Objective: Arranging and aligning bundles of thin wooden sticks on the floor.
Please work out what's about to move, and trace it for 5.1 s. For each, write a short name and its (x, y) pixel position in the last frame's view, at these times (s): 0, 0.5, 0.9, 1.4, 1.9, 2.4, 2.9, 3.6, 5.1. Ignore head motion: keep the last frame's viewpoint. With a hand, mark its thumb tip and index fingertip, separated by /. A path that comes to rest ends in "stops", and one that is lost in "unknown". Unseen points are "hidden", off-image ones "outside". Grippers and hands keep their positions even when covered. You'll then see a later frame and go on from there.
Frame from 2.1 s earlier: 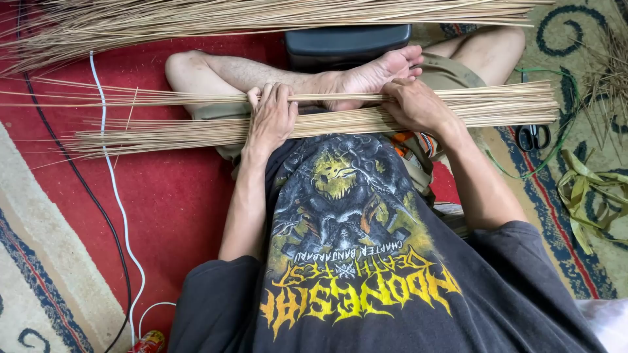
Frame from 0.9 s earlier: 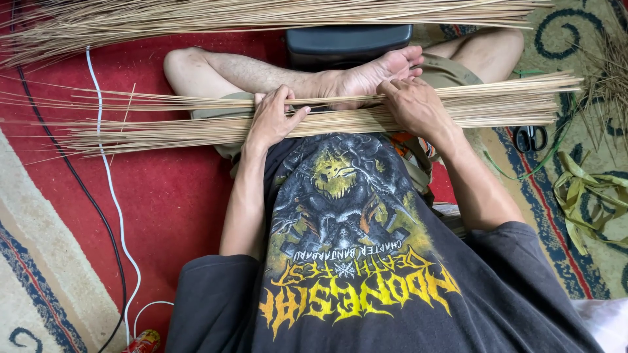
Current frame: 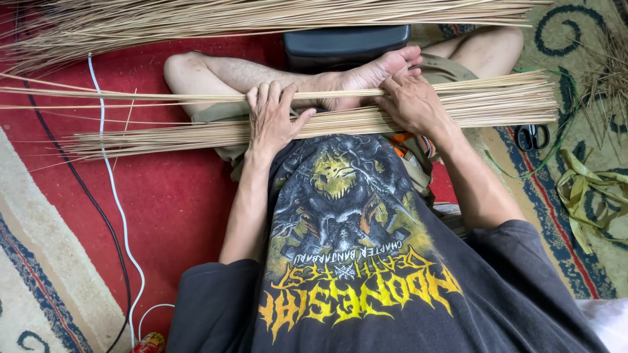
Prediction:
small bunch of thin wooden sticks: (324, 95) (329, 102) (331, 102) (335, 102) (338, 102) (334, 103) stops
left hand: (315, 110)/(295, 91) (314, 116)/(293, 111) stops
right hand: (378, 100)/(384, 90) (381, 109)/(386, 106) (383, 110)/(385, 104) (392, 108)/(393, 101) (394, 100)/(388, 92) (393, 100)/(388, 95) (389, 112)/(390, 110) (385, 101)/(388, 97) (386, 106)/(386, 100)

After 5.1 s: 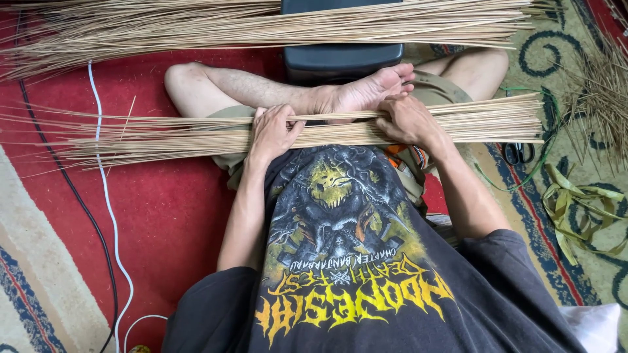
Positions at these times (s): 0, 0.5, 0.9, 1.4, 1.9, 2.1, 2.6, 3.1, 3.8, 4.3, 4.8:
small bunch of thin wooden sticks: (329, 117) (327, 118) (335, 115) (341, 110) (331, 113) (318, 111) (326, 116) (326, 118) (333, 118) (337, 118) (344, 113)
left hand: (301, 124)/(290, 124) (305, 129)/(290, 126) (306, 128)/(290, 125) (303, 123)/(290, 123) (294, 120)/(289, 116) (292, 115)/(287, 110) (297, 122)/(290, 118) (308, 126)/(294, 121) stops
right hand: (381, 121)/(381, 116) (379, 126)/(380, 121) (380, 117)/(382, 112) (380, 112)/(384, 100) (385, 111)/(381, 105) (382, 115)/(380, 111) (378, 123)/(380, 119) (380, 124)/(381, 118) (381, 123)/(386, 116) (379, 124)/(389, 114) (379, 113)/(386, 105)

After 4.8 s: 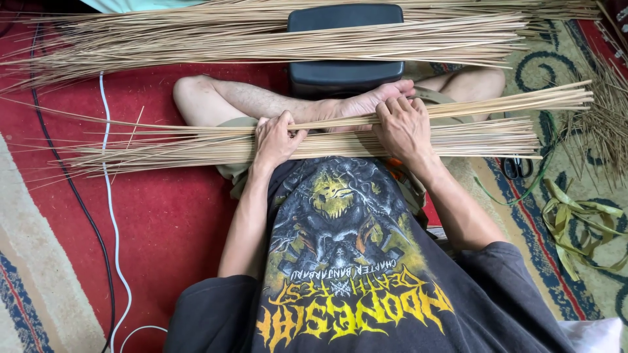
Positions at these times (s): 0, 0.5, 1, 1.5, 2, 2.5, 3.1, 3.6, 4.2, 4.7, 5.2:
small bunch of thin wooden sticks: (343, 122) (329, 121) (327, 125) (328, 122) (329, 121) (328, 121) (329, 122) (339, 116) (332, 112) (328, 121) (327, 123)
left hand: (305, 132)/(290, 131) (300, 125)/(291, 123) (299, 130)/(290, 128) (297, 133)/(289, 129) (296, 134)/(290, 126) (296, 133)/(289, 126) (295, 131)/(287, 125) (295, 129)/(287, 124) (294, 120)/(287, 114) (299, 124)/(293, 119) (309, 136)/(297, 128)
right hand: (378, 122)/(385, 114) (381, 124)/(388, 117) (380, 127)/(382, 118) (383, 126)/(381, 121) (380, 124)/(379, 117) (382, 124)/(381, 119) (378, 129)/(378, 119) (389, 120)/(386, 109) (384, 106)/(386, 102) (380, 125)/(383, 117) (378, 131)/(379, 120)

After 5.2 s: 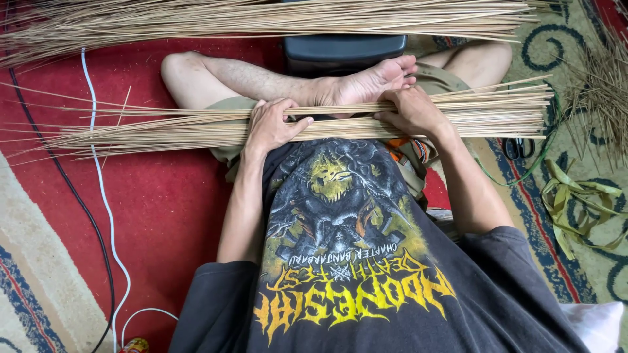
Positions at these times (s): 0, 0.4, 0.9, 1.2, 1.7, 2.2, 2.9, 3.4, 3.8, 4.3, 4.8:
small bunch of thin wooden sticks: (329, 110) (333, 108) (343, 106) (344, 104) (330, 105) (326, 108) (327, 111) (333, 110) (344, 107) (335, 108) (329, 109)

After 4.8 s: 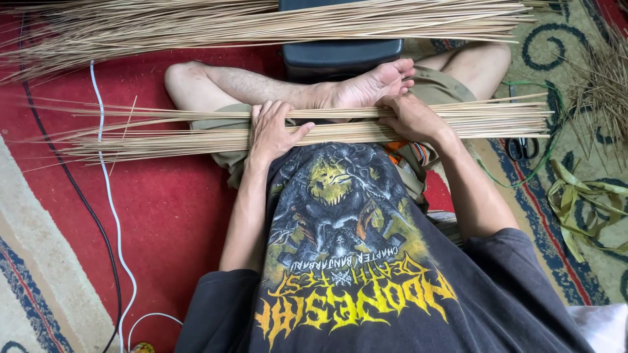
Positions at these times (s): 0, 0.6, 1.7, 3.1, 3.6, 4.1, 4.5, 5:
small bunch of thin wooden sticks: (329, 114) (329, 113) (335, 108) (334, 113) (344, 109) (334, 116) stops
right hand: (383, 124)/(381, 112) (381, 122)/(380, 111) (383, 115)/(385, 103) (383, 119)/(385, 110) (384, 108)/(382, 101) (384, 126)/(384, 114) stops

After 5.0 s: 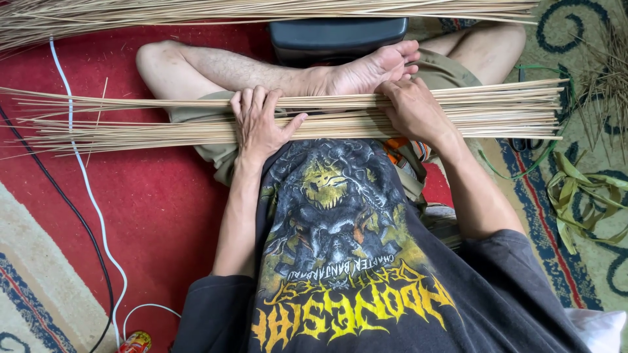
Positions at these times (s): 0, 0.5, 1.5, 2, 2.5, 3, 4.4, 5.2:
small bunch of thin wooden sticks: (328, 102) (343, 100) (324, 100) (329, 100) (335, 101) (340, 98) (324, 96) (325, 99)
left hand: (307, 115)/(282, 95) (303, 113)/(284, 98) (306, 114)/(282, 95) (307, 116)/(284, 98) (307, 116)/(285, 99) (305, 109)/(281, 102) (298, 105)/(282, 96) (298, 107)/(281, 102)
right hand: (383, 110)/(384, 99) (381, 107)/(382, 95) (377, 111)/(377, 98) (379, 108)/(379, 96) (381, 109)/(379, 99) (379, 103)/(376, 85) (375, 107)/(378, 90) (377, 110)/(381, 97)

